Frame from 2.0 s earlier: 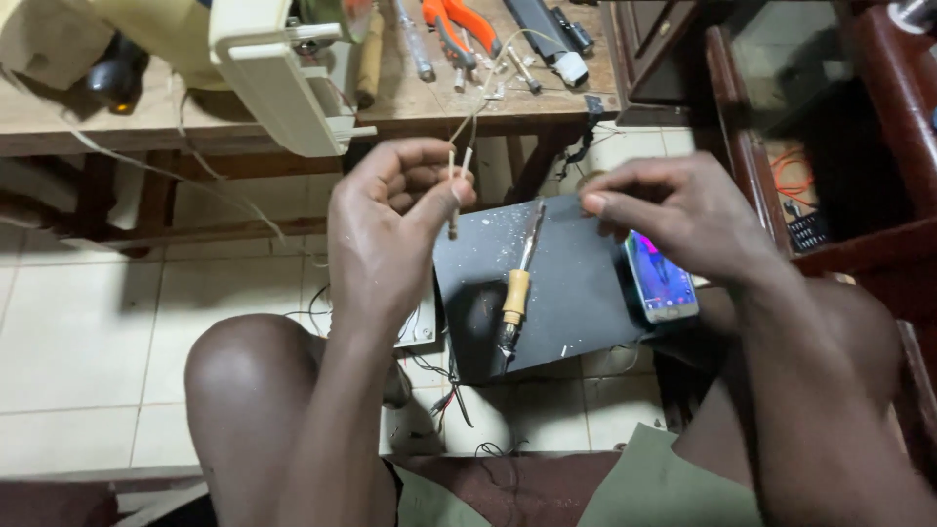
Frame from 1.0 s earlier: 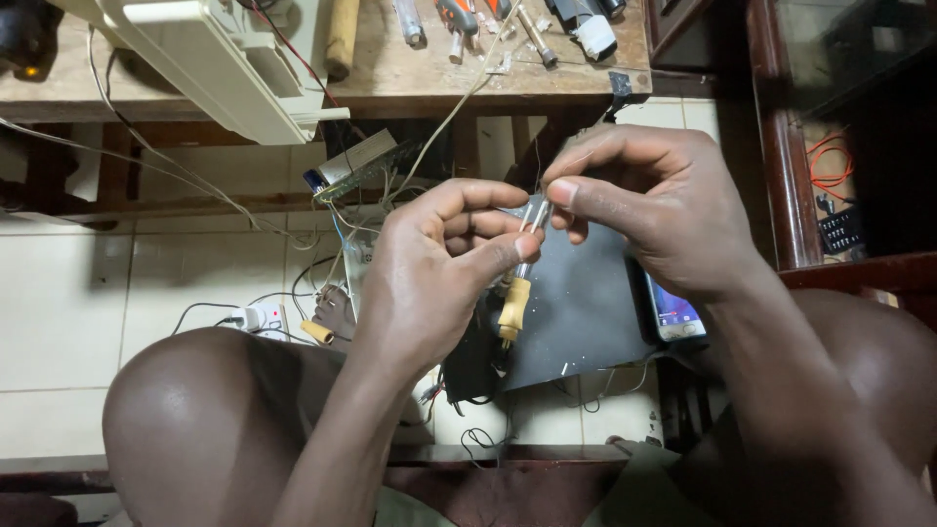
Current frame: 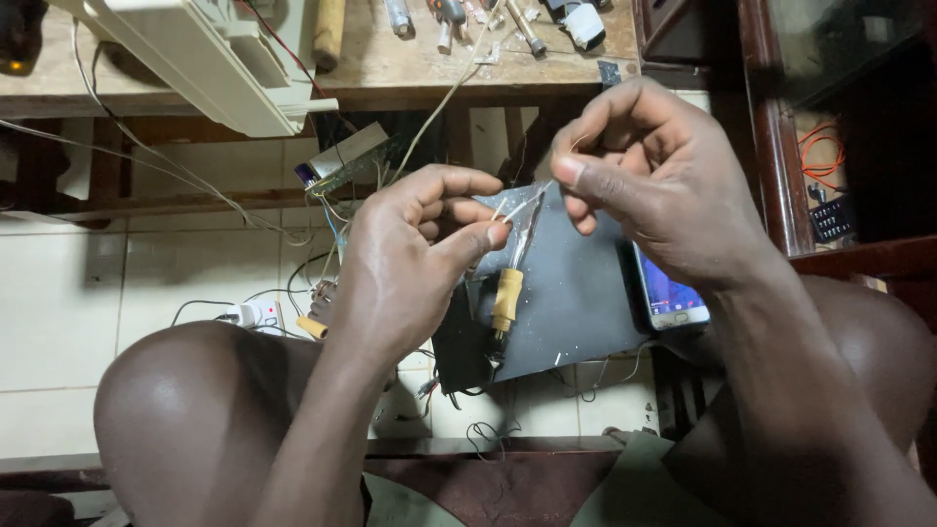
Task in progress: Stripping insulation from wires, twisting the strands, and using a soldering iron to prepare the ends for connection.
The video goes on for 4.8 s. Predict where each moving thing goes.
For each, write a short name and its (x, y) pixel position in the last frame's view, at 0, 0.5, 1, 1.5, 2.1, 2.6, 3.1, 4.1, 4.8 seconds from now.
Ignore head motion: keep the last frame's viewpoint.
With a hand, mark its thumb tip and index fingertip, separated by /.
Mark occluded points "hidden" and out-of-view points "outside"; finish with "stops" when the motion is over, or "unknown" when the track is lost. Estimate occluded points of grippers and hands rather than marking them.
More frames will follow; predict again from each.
small ceramic heating element with two wire leads: (499, 221) (510, 223) (507, 217) (516, 219) (520, 210) (522, 205) (550, 196) stops
left hand: (503, 228)/(504, 194) (514, 229)/(514, 193) (512, 222)/(505, 187) (525, 227)/(514, 186) (531, 224)/(507, 175) (531, 216)/(521, 206) (509, 208)/(517, 212) (541, 221)/(554, 198) (554, 226)/(556, 197)
right hand: (553, 166)/(584, 151) (605, 143)/(613, 111) (544, 179)/(535, 173) (616, 101)/(603, 119) (537, 181)/(533, 187) (525, 198)/(522, 198) (563, 172)/(566, 181) (545, 192)/(542, 196) (552, 177)/(559, 181)

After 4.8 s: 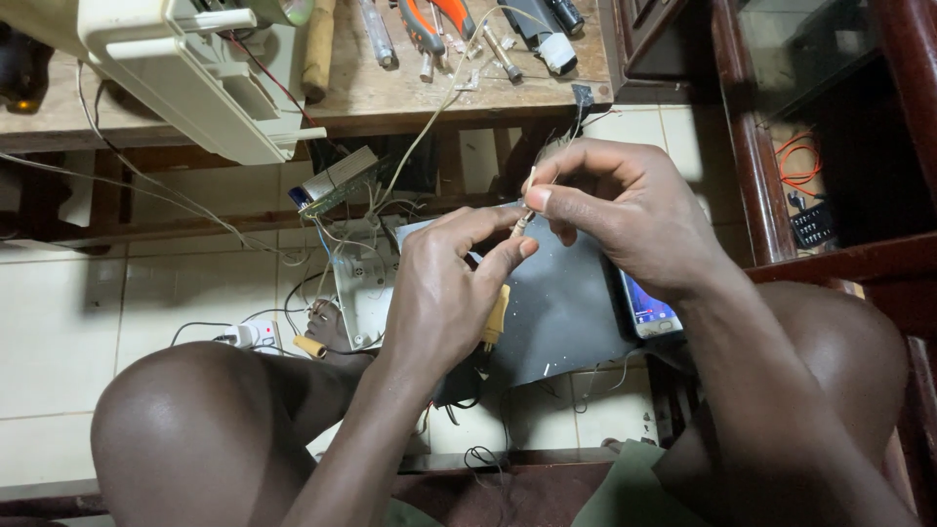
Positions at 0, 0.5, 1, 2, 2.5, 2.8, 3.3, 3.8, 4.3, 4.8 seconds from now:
small ceramic heating element with two wire leads: (526, 215) (532, 211) (530, 212) (543, 208) (548, 207) (553, 214) (557, 218) (560, 217) (552, 211) (543, 203)
left hand: (532, 242)/(534, 214) (539, 238)/(537, 217) (534, 233)/(533, 221) (537, 225)/(540, 213) (533, 225)/(531, 202) (546, 228)/(538, 205) (557, 231)/(543, 208) (558, 234)/(544, 207) (554, 229)/(540, 198) (536, 222)/(533, 195)
right hand: (527, 196)/(534, 200) (536, 200)/(545, 198) (533, 199)/(541, 201) (561, 193)/(552, 192) (584, 186)/(574, 183) (598, 196)/(585, 186) (603, 202)/(589, 189) (604, 200)/(589, 188) (580, 197)/(573, 192) (579, 190)/(563, 165)

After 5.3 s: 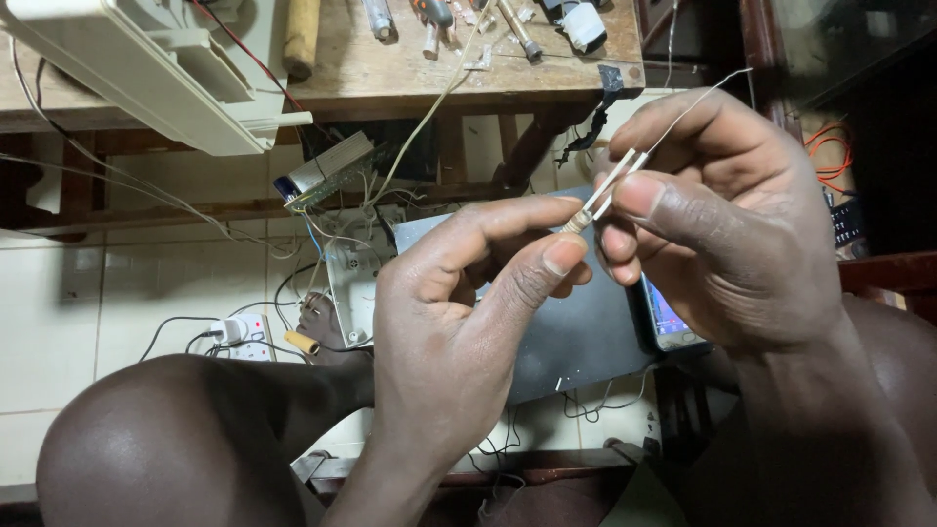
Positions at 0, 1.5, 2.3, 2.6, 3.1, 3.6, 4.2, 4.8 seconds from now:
small ceramic heating element with two wire leads: (586, 215) (583, 215) (585, 209) (581, 243) (567, 285) (574, 284) (581, 279) (613, 239)
soldering iron with wooden handle: (509, 308) (509, 308) (509, 308) (509, 308) (509, 308) (509, 308) (543, 256) (535, 289)
left hand: (569, 246)/(576, 212) (580, 244)/(572, 215) (561, 229)/(539, 215) (518, 220)/(521, 215) (527, 275)/(519, 263) (526, 294)/(509, 275) (516, 299)/(512, 271) (522, 285)/(521, 238)
right hand: (623, 187)/(619, 154) (601, 215)/(593, 193) (589, 204)/(580, 219) (563, 245)/(571, 268) (557, 278)/(574, 300) (566, 275)/(590, 303) (573, 267)/(582, 288) (595, 237)/(587, 244)

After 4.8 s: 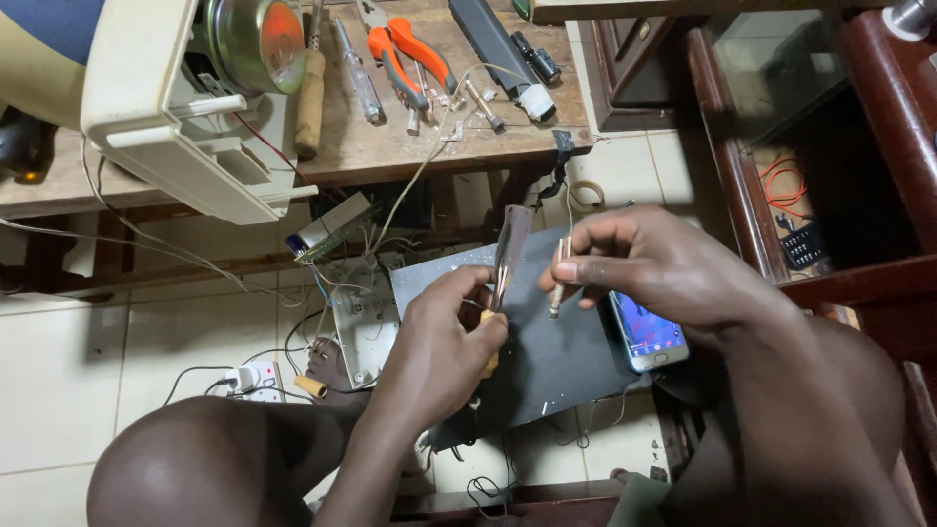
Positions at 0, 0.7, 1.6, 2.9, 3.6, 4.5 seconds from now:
small ceramic heating element with two wire leads: (562, 274) (537, 287) (532, 320) stops
soldering iron with wooden handle: (492, 316) (473, 306) (455, 317) (461, 312) (457, 311) (446, 315)
left hand: (498, 317)/(497, 276) (484, 304)/(472, 229) (484, 316)/(460, 261) (489, 309)/(490, 253) (489, 306)/(483, 248) (473, 297)/(453, 238)
right hand: (551, 273)/(548, 279) (526, 278)/(531, 299) (539, 266)/(548, 285) (512, 247)/(513, 253) (506, 240)/(507, 252) (533, 262)/(528, 267)

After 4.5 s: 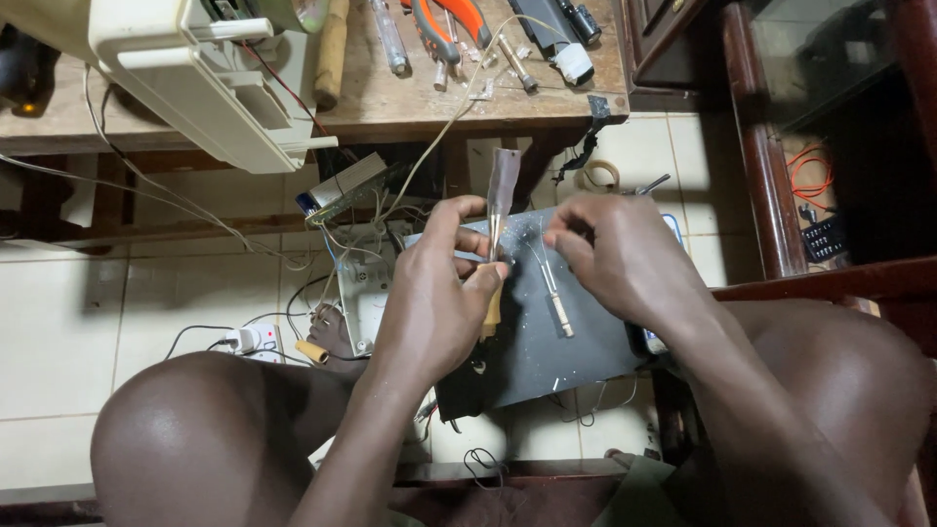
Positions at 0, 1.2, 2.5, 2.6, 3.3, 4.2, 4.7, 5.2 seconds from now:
small ceramic heating element with two wire leads: (555, 296) (578, 248) (556, 246) (556, 244) (563, 283) (543, 292) (546, 290) (562, 281)
soldering iron with wooden handle: (492, 275) (494, 271) (498, 268) (498, 267) (520, 279) (528, 280) (530, 280) (520, 273)
left hand: (496, 267)/(478, 204) (500, 246)/(493, 212) (506, 218)/(516, 223) (507, 219)/(517, 224) (514, 215)/(548, 247) (534, 287)/(551, 220) (543, 281)/(549, 220) (515, 287)/(545, 248)
right hand: (559, 235)/(553, 240) (580, 254)/(577, 258) (558, 259)/(552, 250) (560, 256)/(554, 248) (584, 268)/(544, 277) (561, 273)/(536, 288) (558, 275)/(535, 283) (581, 265)/(563, 266)

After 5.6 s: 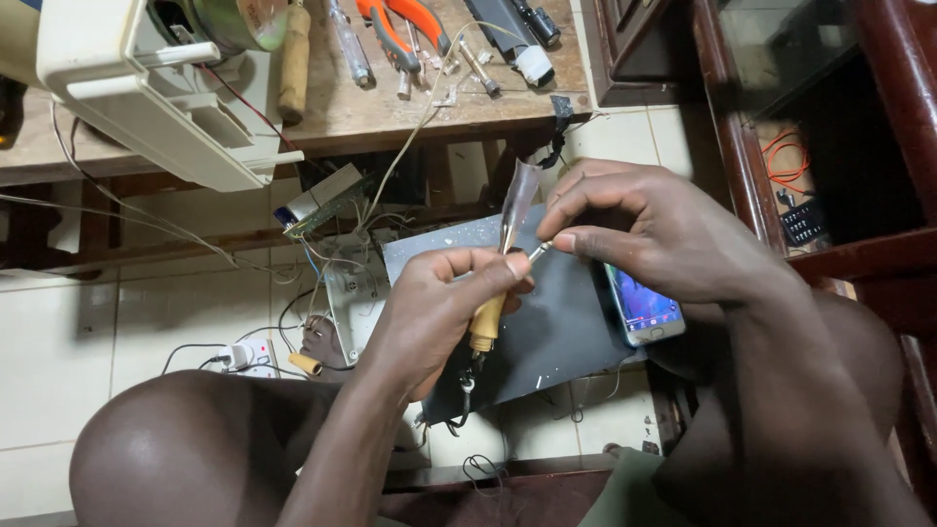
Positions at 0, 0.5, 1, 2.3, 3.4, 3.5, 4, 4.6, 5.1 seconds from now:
small ceramic heating element with two wire leads: (536, 255) (537, 255) (540, 259) (517, 275) (547, 238) (545, 248) (539, 274) (534, 303) (534, 303)
soldering iron with wooden handle: (495, 283) (491, 285) (490, 284) (476, 281) (444, 264) (446, 265) (449, 270) (461, 276) (463, 277)
left hand: (526, 260)/(530, 283) (529, 279)/(531, 287) (531, 279)/(531, 289) (509, 279)/(512, 284) (462, 249)/(459, 259) (457, 257)/(443, 260) (446, 247)/(429, 221) (466, 256)/(467, 233) (466, 253)/(471, 242)
right hand: (555, 240)/(542, 242) (548, 250)/(532, 250) (545, 256)/(535, 255) (529, 278)/(518, 288) (544, 242)/(548, 269) (536, 248)/(547, 279) (519, 275)/(542, 301) (526, 258)/(528, 272) (598, 244)/(653, 275)

